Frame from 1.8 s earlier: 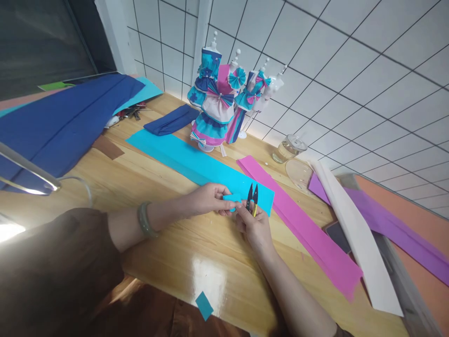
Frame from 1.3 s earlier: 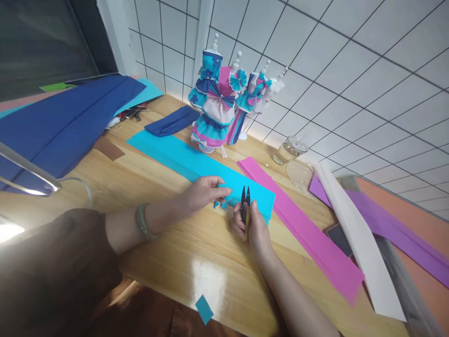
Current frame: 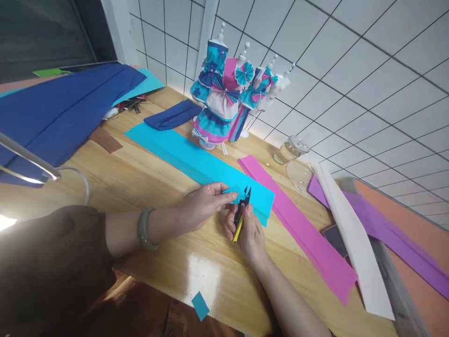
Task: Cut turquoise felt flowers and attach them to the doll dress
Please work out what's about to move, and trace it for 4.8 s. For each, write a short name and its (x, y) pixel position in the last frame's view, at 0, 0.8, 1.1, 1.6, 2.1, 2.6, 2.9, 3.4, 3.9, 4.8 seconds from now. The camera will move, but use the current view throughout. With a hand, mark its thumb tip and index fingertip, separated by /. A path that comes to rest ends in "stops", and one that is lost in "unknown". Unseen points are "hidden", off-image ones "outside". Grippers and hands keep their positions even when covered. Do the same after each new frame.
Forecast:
small turquoise felt piece: (237, 195) (237, 194) (237, 194) (237, 194) (236, 193) (235, 194) (233, 193) (232, 194) (231, 196) (227, 196)
right hand: (250, 205)/(233, 218) (250, 204)/(234, 217) (249, 204)/(234, 216) (249, 204)/(235, 218) (248, 205)/(235, 218) (246, 205)/(235, 221) (244, 206)/(235, 225) (243, 207)/(236, 228) (243, 209)/(235, 230) (239, 210)/(233, 225)

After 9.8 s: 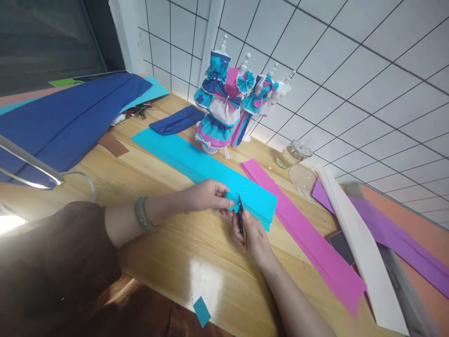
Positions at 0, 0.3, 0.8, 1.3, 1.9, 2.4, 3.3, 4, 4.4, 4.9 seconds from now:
left hand: (236, 206)/(232, 208) (237, 205)/(233, 206) (232, 207)/(228, 210) (232, 204)/(230, 208) (232, 203)/(225, 205) (230, 205)/(222, 207) (233, 206)/(227, 209) stops

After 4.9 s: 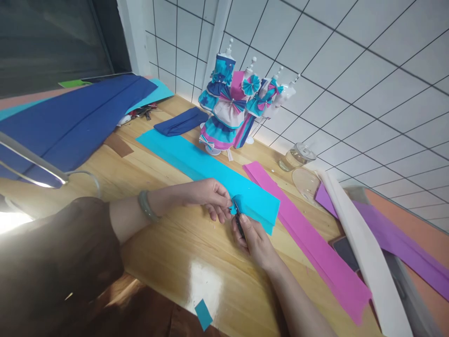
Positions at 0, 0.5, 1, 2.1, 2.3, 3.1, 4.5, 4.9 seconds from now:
left hand: (235, 205)/(230, 211) (238, 206)/(232, 210) (240, 213)/(232, 217) (237, 211)/(232, 217) (237, 206)/(233, 212) (239, 207)/(234, 210) stops

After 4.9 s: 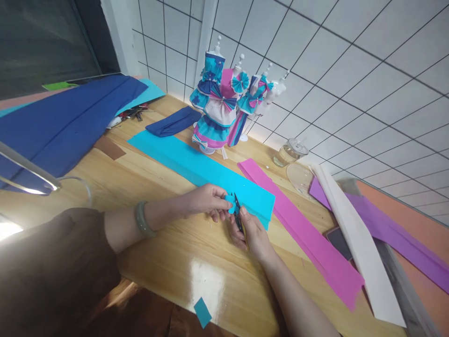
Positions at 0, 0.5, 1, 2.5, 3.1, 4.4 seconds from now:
right hand: (243, 208)/(232, 225) (242, 209)/(232, 225) (243, 208)/(231, 223) (247, 205)/(240, 233) stops

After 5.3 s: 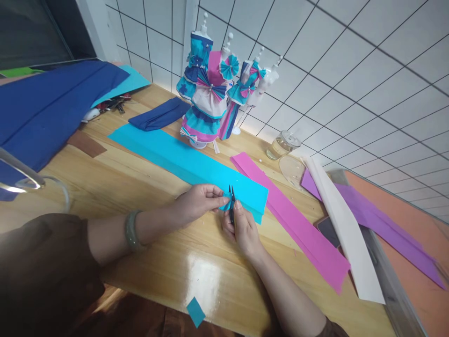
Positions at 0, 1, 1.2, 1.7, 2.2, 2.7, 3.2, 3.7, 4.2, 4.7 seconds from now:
black and yellow thread snips: (232, 204) (232, 204) (232, 204) (233, 205) (232, 208) (228, 212) (228, 212) (226, 213) (225, 214) (230, 209)
small turquoise felt piece: (227, 200) (226, 201) (225, 202) (226, 205) (223, 206) (218, 210) (218, 213) (216, 213) (215, 213) (221, 205)
left hand: (230, 199)/(227, 202) (230, 199)/(227, 202) (231, 199)/(228, 202) (232, 203)/(227, 206) (230, 204)/(224, 206) (224, 207)/(220, 208) (223, 211)/(219, 210) (222, 211)/(217, 210) (221, 210)/(217, 210) (225, 203)/(222, 206)
right hand: (238, 202)/(232, 230) (237, 203)/(234, 231) (237, 203)/(233, 231) (237, 204)/(234, 233) (235, 205)/(236, 234) (232, 209)/(232, 236) (232, 211)/(231, 236) (229, 211)/(227, 234) (228, 212)/(226, 232) (233, 207)/(228, 228)

